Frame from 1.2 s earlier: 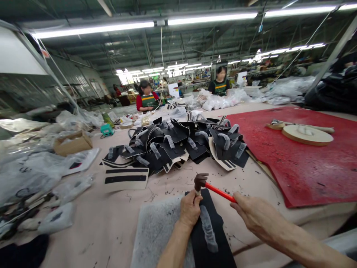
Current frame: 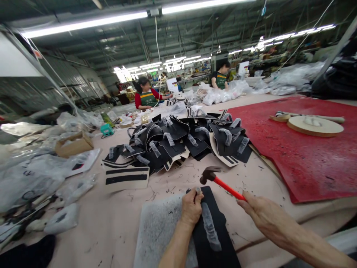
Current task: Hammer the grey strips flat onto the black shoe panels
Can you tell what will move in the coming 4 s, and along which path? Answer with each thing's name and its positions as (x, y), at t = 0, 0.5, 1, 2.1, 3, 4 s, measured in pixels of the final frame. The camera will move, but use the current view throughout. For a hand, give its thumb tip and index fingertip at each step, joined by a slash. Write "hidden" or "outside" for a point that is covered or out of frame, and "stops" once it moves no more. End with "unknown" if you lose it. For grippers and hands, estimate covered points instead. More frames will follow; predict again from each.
claw hammer with red and black handle: (245, 199) (260, 212) (260, 212) (260, 212) (259, 209) (258, 206)
small punch tool with white wrapping: (198, 192) (197, 194) (169, 185) (196, 195) (199, 198) (201, 201)
black shoe panel with grey strip: (212, 229) (213, 236) (224, 218) (212, 238) (215, 240) (215, 240)
left hand: (199, 196)/(203, 197) (200, 195)/(201, 195) (173, 183)/(173, 183) (198, 195)/(199, 195) (201, 200)/(204, 201) (203, 203)/(206, 205)
right hand: (239, 201)/(243, 208) (215, 231)/(202, 223) (225, 207)/(222, 205) (203, 224)/(205, 225) (243, 204)/(245, 198) (244, 198)/(246, 205)

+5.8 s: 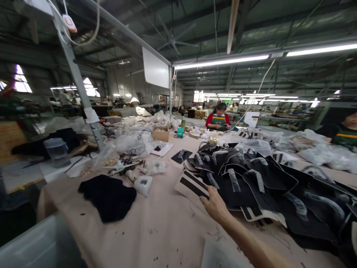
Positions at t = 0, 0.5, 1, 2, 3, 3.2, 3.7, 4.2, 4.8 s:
small punch tool with white wrapping: hidden hidden outside outside outside outside outside outside (256, 251)
black shoe panel with grey strip: (195, 188) (198, 194) outside outside outside outside outside outside outside
right hand: (203, 197)/(204, 186) (198, 184)/(200, 185) outside outside unknown

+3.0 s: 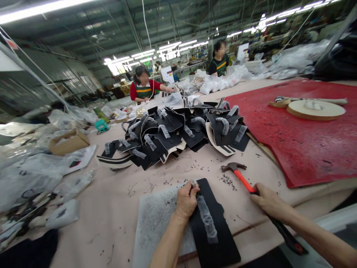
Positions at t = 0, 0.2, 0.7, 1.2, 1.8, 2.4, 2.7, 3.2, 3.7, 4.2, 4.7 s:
claw hammer with red and black handle: (257, 196) (252, 194) (262, 178) (251, 192) (251, 194) (251, 194) (251, 194) (251, 194) (251, 194) (247, 186) (236, 197)
small punch tool with white wrapping: (195, 185) (196, 187) (196, 185) (196, 186) (159, 183) (189, 180) (193, 182) (194, 182) (197, 184) (198, 184) (199, 187)
black shoe panel with grey strip: (210, 222) (210, 222) (210, 222) (210, 222) (213, 203) (210, 218) (210, 217) stops
left hand: (196, 187)/(200, 187) (197, 189)/(201, 189) (196, 189)/(200, 190) (197, 190)/(200, 190) (163, 179)/(165, 180) (192, 181)/(193, 183) (195, 183)/(197, 183) (196, 183)/(198, 183) (200, 186)/(202, 186) (200, 187)/(204, 188) (200, 188)/(203, 190)
right hand: (250, 193)/(254, 196) (243, 182)/(244, 191) (237, 176)/(238, 181) (242, 188)/(243, 189) (218, 194)/(214, 194) (199, 206)/(203, 197) (202, 207)/(202, 199) (202, 207)/(202, 200) (229, 194)/(229, 185) (237, 186)/(240, 196) (233, 189)/(239, 196)

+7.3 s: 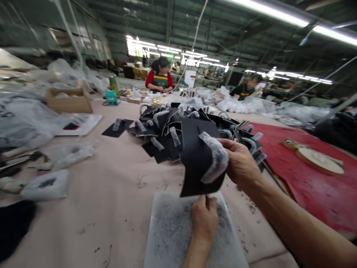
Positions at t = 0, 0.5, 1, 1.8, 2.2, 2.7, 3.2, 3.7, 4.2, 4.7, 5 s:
claw hammer with red and black handle: hidden (281, 225) (281, 225) (281, 225) (282, 227) (298, 232) outside (280, 222) (278, 228) stops
small punch tool with white wrapping: hidden (195, 196) (222, 196) (224, 197) (227, 201) (226, 201) (226, 200) (226, 202) (210, 189) (221, 193) (222, 193)
black shoe panel with grey strip: (205, 158) (239, 244) (238, 243) (238, 242) (241, 246) (241, 246) (241, 246) (241, 246) (238, 242) (245, 242) (243, 244)
left hand: (214, 198)/(215, 200) (204, 196)/(201, 199) (227, 196)/(224, 196) (228, 200)/(228, 200) (228, 204)/(230, 201) (229, 204)/(231, 203) (229, 205)/(232, 207) (228, 205)/(231, 207) (216, 188)/(212, 190) (227, 194)/(222, 198) (227, 194)/(224, 196)
right hand: (209, 149)/(207, 143) (241, 225)/(232, 215) (237, 219)/(228, 214) (235, 217)/(227, 213) (269, 221)/(268, 213) (287, 221)/(287, 232) (334, 217)/(320, 219) (272, 218)/(266, 216) (251, 238)/(241, 232) (240, 222)/(237, 211) (233, 222)/(229, 217)

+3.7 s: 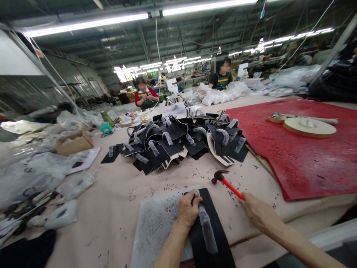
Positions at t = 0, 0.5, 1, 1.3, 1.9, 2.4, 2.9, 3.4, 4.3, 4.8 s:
claw hammer with red and black handle: (248, 201) (246, 207) (246, 207) (246, 207) (246, 207) (246, 206) (241, 195) (240, 203) (246, 203) (246, 203)
small punch tool with white wrapping: (197, 194) (180, 187) (185, 188) (191, 187) (195, 189) (200, 192) (199, 190) (200, 195) (182, 188) (185, 187)
black shoe panel with grey strip: (208, 229) (205, 227) (210, 226) (212, 228) (210, 225) (212, 227) (212, 227) (212, 227) (211, 207) hidden
left hand: (198, 197)/(202, 198) (183, 185)/(184, 187) (189, 188)/(188, 192) (194, 188)/(194, 190) (197, 190)/(199, 190) (201, 194)/(204, 194) (200, 194)/(203, 195) (200, 195)/(203, 197) (186, 185)/(187, 187) unknown
right hand: (241, 199)/(239, 198) (212, 221)/(204, 218) (203, 210)/(205, 200) (199, 211)/(202, 207) (200, 211)/(202, 209) (236, 204)/(237, 198) (232, 196)/(235, 203) (231, 201)/(236, 206) (223, 194)/(216, 188) unknown

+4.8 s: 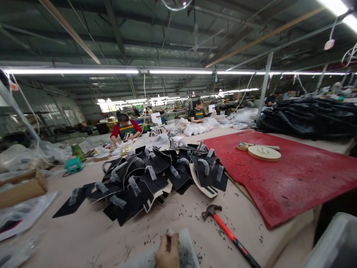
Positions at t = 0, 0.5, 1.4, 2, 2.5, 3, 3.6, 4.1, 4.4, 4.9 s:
claw hammer with red and black handle: (235, 241) (235, 241) (235, 241) (235, 241) (235, 241) (233, 239) (223, 247) (234, 243) (238, 247) (238, 247)
small punch tool with white wrapping: (170, 234) (174, 232) (162, 241) (180, 238) (182, 240) (186, 240) (187, 244) (187, 241) (172, 235) (168, 234)
black shoe panel with grey strip: (203, 173) (203, 173) outside outside outside outside outside outside outside outside

